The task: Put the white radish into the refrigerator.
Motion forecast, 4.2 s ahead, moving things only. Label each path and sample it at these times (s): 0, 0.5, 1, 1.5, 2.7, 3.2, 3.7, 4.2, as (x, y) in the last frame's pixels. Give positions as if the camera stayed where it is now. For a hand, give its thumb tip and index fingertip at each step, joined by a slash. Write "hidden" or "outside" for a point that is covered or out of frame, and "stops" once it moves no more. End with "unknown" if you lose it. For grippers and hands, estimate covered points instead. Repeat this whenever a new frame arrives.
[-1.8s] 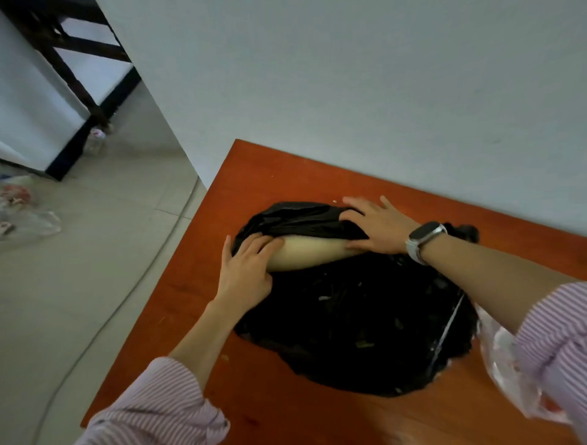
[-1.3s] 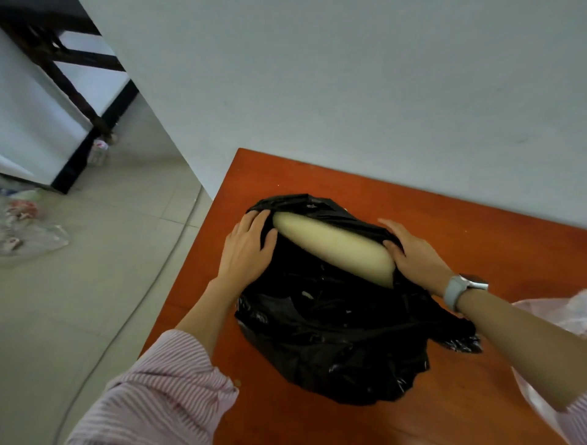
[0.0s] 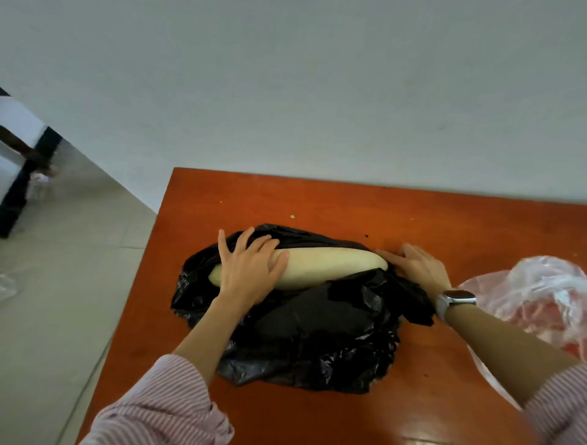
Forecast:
white radish: (301, 267) (301, 266) (325, 198) (552, 307) hidden hidden hidden hidden
left hand: (285, 250)/(276, 240) (309, 288)/(314, 234) (336, 222)/(309, 167) (503, 208)/(448, 181) unknown
right hand: (392, 263)/(377, 246) (383, 242)/(371, 225) (407, 173)/(387, 161) (511, 364)/(527, 229) unknown

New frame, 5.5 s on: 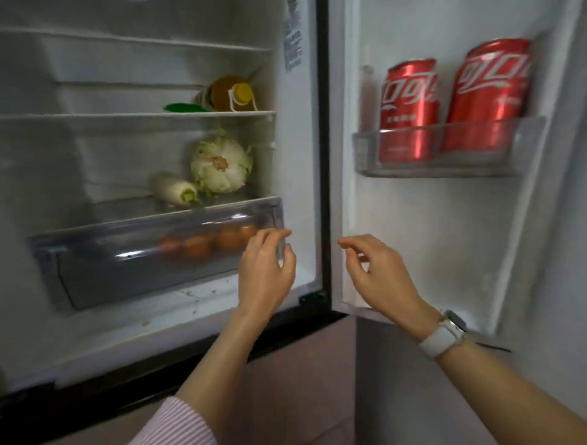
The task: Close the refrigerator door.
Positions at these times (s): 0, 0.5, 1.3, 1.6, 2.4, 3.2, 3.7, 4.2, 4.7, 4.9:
right refrigerator door: (449, 165) (421, 140) (291, 203) (272, 175) (276, 158) stops
left refrigerator door: outside outside outside outside outside outside outside outside (2, 166) outside
left hand: (286, 246)/(289, 234) (483, 276)/(482, 233) (319, 321)/(247, 236) (219, 273)/(171, 222) (137, 285)/(124, 250) unknown
right hand: (347, 245)/(334, 240) (505, 273)/(542, 232) (337, 329)/(344, 264) (247, 313)/(230, 261) (210, 302)/(197, 270) outside outside (92, 433)/(80, 345) (130, 332)/(157, 257) (127, 337)/(115, 247)

